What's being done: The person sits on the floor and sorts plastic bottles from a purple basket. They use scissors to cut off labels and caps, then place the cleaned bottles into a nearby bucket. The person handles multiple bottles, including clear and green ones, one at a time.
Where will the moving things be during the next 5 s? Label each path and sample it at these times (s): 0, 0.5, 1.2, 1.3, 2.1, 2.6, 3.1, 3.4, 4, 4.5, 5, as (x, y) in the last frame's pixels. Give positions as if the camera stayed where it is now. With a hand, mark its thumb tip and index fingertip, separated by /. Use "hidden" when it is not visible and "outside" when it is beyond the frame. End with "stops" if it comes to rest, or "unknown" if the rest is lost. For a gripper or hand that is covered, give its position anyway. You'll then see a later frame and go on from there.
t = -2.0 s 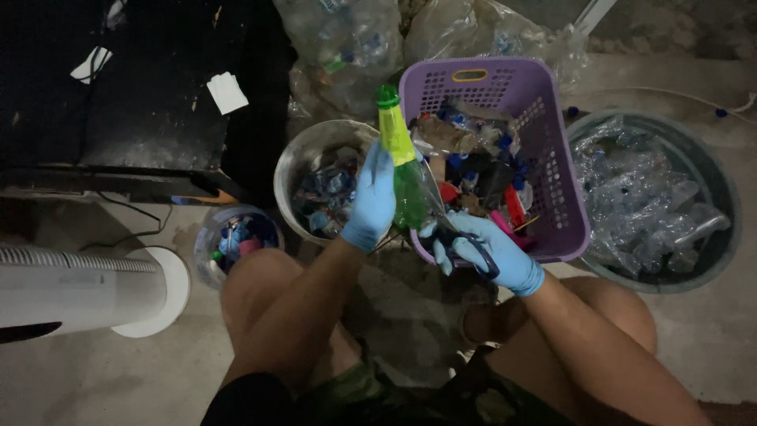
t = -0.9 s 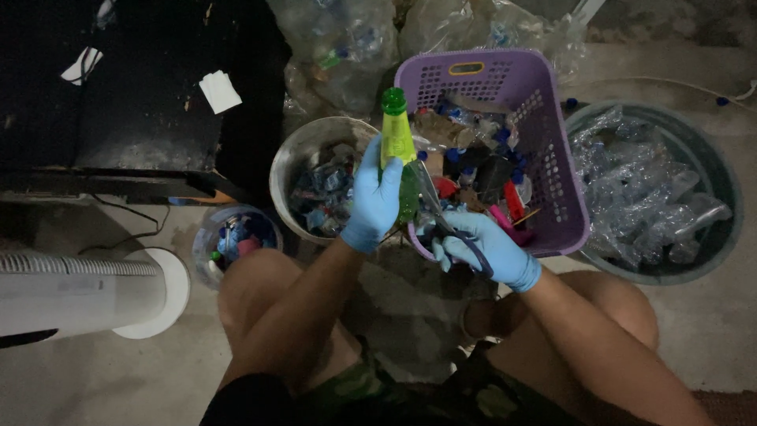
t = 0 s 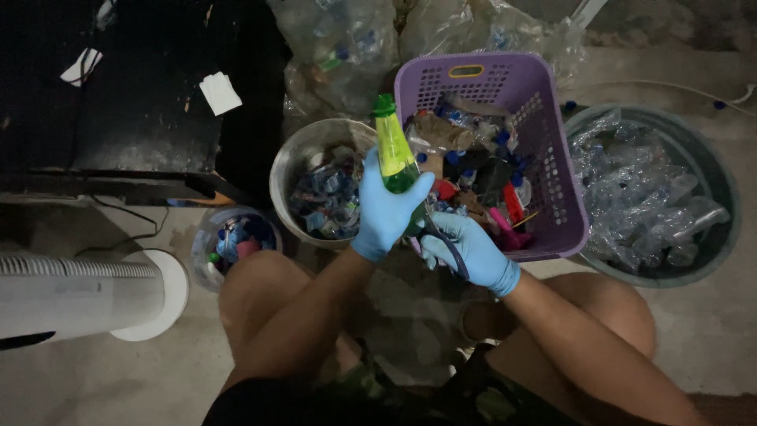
green plastic bottle: (399, 169) (399, 166) (397, 165) (395, 163) (394, 160) (385, 159) (383, 156) (418, 175) (423, 179) (425, 182) (432, 181)
dark-handled scissors: (431, 227) (443, 231) (434, 227) (433, 226) (434, 231) (430, 235) (425, 242) (416, 258) stops
left hand: (429, 176)/(395, 146) (432, 183)/(398, 143) (428, 173)/(395, 142) (427, 178)/(392, 142) (407, 148)/(405, 142) (400, 146)/(388, 137) (385, 147)/(390, 141) (434, 170)/(417, 155) (420, 184)/(411, 173) (416, 183)/(413, 180) (421, 182)/(415, 173)
right hand: (424, 237)/(414, 236) (439, 242)/(426, 240) (421, 239)/(416, 235) (417, 245)/(414, 231) (442, 252)/(450, 242) (446, 252)/(454, 254) (452, 243)/(460, 246) (428, 220)/(449, 155) (407, 208)/(436, 153) (411, 209)/(436, 158) (415, 209)/(443, 158)

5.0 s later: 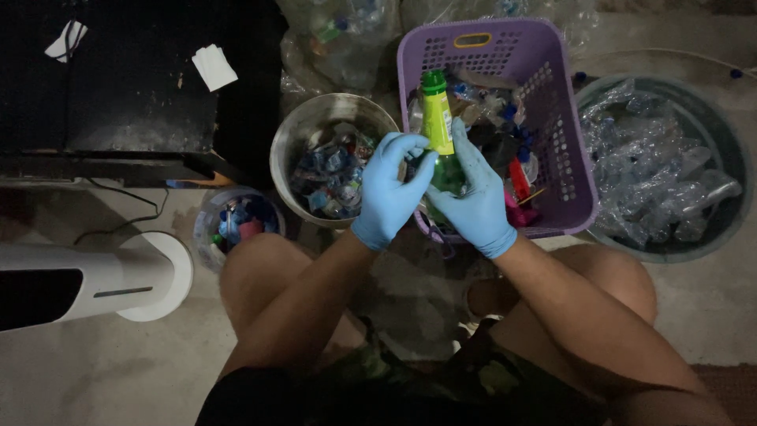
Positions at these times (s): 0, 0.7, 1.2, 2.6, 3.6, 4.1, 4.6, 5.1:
green plastic bottle: (442, 150) (437, 155) (440, 151) (439, 170) (434, 175) (437, 170) (434, 182) (437, 185)
left hand: (432, 151)/(425, 142) (419, 148)/(418, 148) (427, 143)/(420, 136) (435, 157)/(428, 169) (424, 141)/(414, 157) (442, 148)/(416, 166) (416, 142)/(408, 174) (411, 141)/(406, 162)
right hand: (424, 180)/(454, 125) (416, 186)/(449, 130) (422, 185)/(455, 125) (415, 194)/(458, 128) (409, 201)/(419, 160) (419, 196)/(443, 138) (414, 206)/(415, 176) (416, 204)/(416, 174)

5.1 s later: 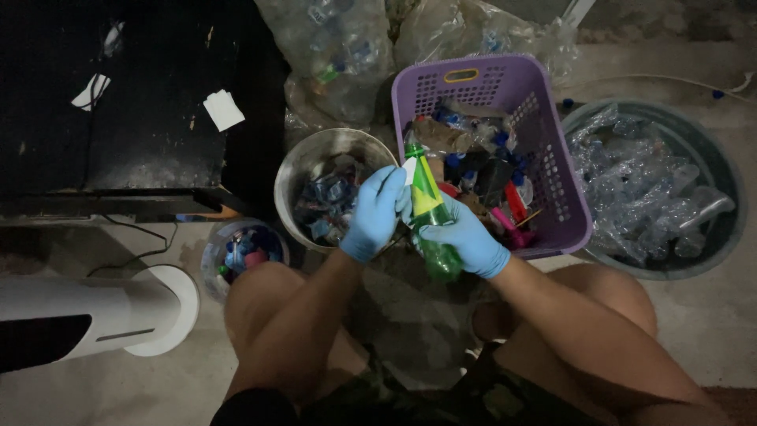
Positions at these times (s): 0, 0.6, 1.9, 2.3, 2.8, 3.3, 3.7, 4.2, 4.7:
green plastic bottle: (431, 211) (427, 209) (430, 212) (423, 200) (425, 198) (432, 210) (431, 191) (431, 185) (441, 190)
torn label strip: (409, 172) (399, 165) (399, 172) (387, 169) (392, 172) (390, 172) (381, 176) (406, 186) (409, 179)
left hand: (404, 171)/(400, 191) (412, 173)/(399, 144) (410, 175)/(398, 160) (419, 169)/(406, 161) (416, 168)/(407, 165) (407, 167)/(403, 169) (401, 163)/(403, 177) (416, 159)/(395, 153) (417, 173)/(417, 184)
right hand: (412, 230)/(411, 201) (410, 234)/(412, 191) (422, 221)/(415, 183) (419, 208)/(424, 168) (420, 214)/(430, 161) (421, 220)/(419, 182) (421, 209)/(452, 153) (436, 198)/(434, 151) (443, 189)/(443, 152)

